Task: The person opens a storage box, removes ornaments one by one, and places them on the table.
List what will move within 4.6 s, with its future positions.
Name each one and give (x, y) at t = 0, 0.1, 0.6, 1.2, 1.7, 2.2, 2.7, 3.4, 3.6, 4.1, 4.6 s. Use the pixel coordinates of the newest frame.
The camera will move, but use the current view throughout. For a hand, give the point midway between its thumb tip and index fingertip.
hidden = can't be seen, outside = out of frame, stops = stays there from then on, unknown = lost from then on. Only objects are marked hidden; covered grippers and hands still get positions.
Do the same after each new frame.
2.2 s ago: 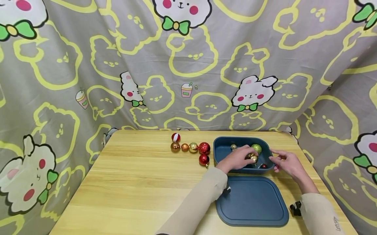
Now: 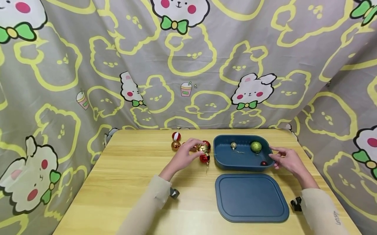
large shiny gold ball ornament: (203, 149) (199, 150) (192, 153) (192, 156) (193, 157) stops
left hand: (205, 149) (202, 150) (194, 153) (194, 155) (195, 157) (196, 158) (196, 158) (197, 153) (202, 150) (225, 146) (239, 145)

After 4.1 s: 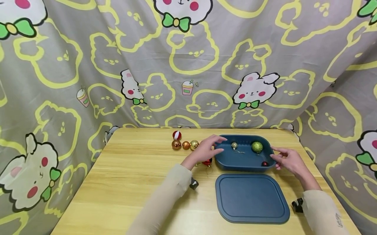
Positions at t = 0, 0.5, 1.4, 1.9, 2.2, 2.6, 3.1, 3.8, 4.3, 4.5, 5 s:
small pale gold ball ornament: (234, 146) (234, 146) (237, 151) (239, 154) (239, 154) (242, 153) (243, 153) (241, 152) (232, 150) (226, 148) (210, 148)
left hand: (226, 145) (240, 145) (243, 153) (243, 157) (244, 157) (246, 155) (248, 155) (246, 155) (236, 152) (230, 150) (213, 149)

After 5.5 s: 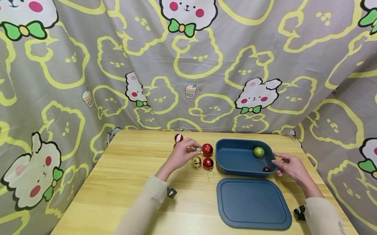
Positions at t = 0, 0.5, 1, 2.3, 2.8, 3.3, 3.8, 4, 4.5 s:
small pale gold ball ornament: (199, 150) (191, 152) (186, 156) (185, 160) stops
left hand: (202, 151) (192, 153) (188, 157) (187, 162) (187, 163) (187, 162) (190, 155) (198, 152) (227, 150)

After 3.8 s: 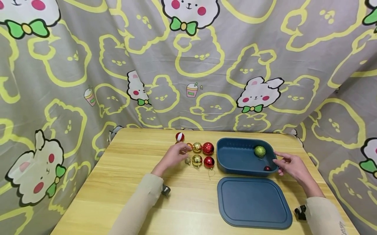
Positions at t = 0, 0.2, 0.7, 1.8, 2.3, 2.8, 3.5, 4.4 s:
green glitter ball ornament: (260, 151) (260, 151) (260, 151) (260, 151) (261, 154) (260, 158) stops
left hand: (191, 154) (199, 151) (228, 149) (262, 152) (264, 156) (265, 163) (266, 163) (267, 160)

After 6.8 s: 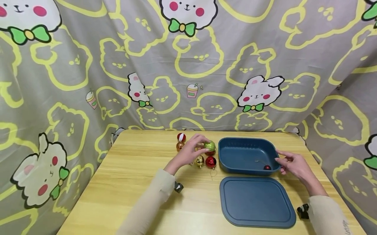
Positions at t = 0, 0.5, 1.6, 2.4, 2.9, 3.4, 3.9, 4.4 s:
green glitter ball ornament: (210, 147) (193, 149) (180, 158) (180, 159) stops
left hand: (211, 148) (194, 149) (181, 158) (181, 160) (182, 161) (182, 162) (183, 156) (202, 151)

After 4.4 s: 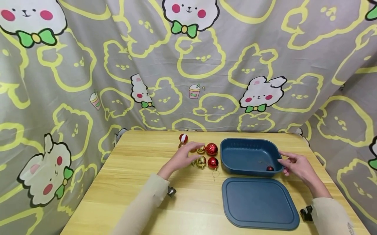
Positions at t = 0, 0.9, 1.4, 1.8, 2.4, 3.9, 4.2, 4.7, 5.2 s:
left hand: (204, 151) (255, 154) (265, 160) (269, 164) (270, 170) stops

